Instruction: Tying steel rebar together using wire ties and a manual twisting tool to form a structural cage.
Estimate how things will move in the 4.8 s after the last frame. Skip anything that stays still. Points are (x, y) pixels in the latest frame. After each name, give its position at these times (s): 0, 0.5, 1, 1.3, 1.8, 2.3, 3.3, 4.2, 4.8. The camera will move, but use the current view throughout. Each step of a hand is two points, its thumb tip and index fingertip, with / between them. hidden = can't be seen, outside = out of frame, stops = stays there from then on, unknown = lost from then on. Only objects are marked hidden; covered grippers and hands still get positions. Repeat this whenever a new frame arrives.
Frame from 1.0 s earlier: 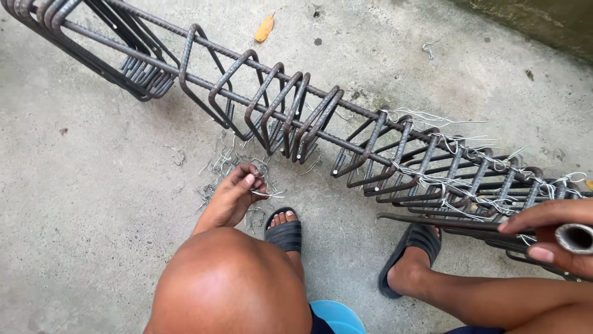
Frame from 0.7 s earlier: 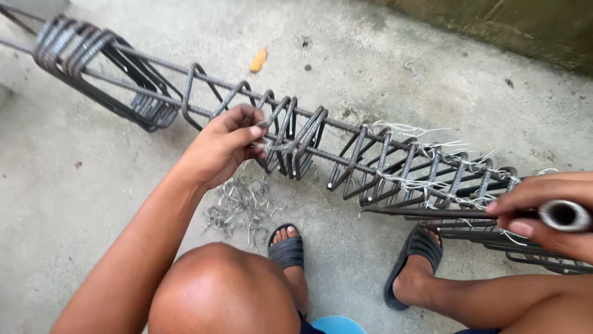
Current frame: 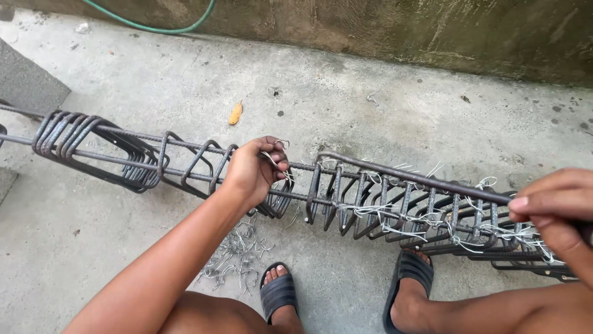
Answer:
T-handled steel hook twisting tool: (468, 191) (452, 192) (450, 197) (457, 201) (517, 243) (515, 245) (527, 156) (452, 148) (324, 179)
short silver wire tie: (276, 161) (305, 152) (311, 167) (331, 166) (382, 302) (342, 243) (299, 178) (293, 217) (293, 218)
left hand: (269, 149)/(278, 146) (302, 142)/(309, 137) (319, 145)/(324, 154) (332, 162)/(328, 176) (376, 278)/(366, 284) outside/(374, 321) (305, 191)/(294, 183) (291, 225)/(292, 215) (293, 235)/(290, 231)
right hand: (534, 218)/(518, 204) (496, 275)/(480, 240) (494, 239)/(486, 203) (506, 231)/(494, 205) (587, 185)/(566, 214) (536, 199)/(540, 223) outside/(592, 160) (440, 158)/(437, 156) (327, 187)/(341, 188)

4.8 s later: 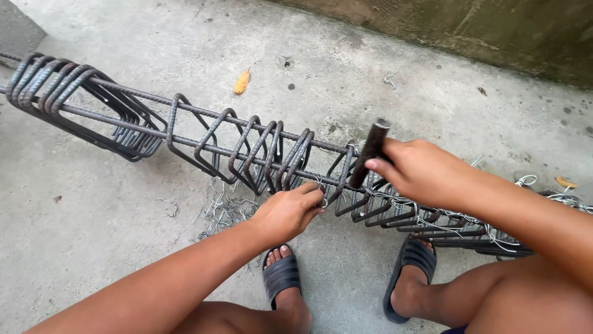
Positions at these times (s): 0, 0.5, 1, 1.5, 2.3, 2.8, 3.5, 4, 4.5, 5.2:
T-handled steel hook twisting tool: (370, 154) (347, 145) (344, 148) (345, 143) (346, 140) (338, 158) (337, 159) (340, 151) (343, 153) (334, 170)
left hand: (321, 211)/(317, 206) (325, 213)/(324, 209) (327, 206)/(319, 206) (325, 207)/(319, 208) (325, 210)/(317, 208) (325, 212)/(319, 209) (323, 215)/(319, 207) (328, 218)/(323, 206) (323, 223)/(322, 206) (325, 225)/(323, 208)
right hand: (375, 163)/(385, 165) (351, 158)/(369, 158) (347, 158)/(363, 159) (342, 155)/(360, 159) (347, 151)/(363, 155) (345, 165)/(360, 167) (337, 164)/(350, 161) (341, 160)/(362, 168) (344, 167)/(364, 171) (338, 176)/(349, 171)

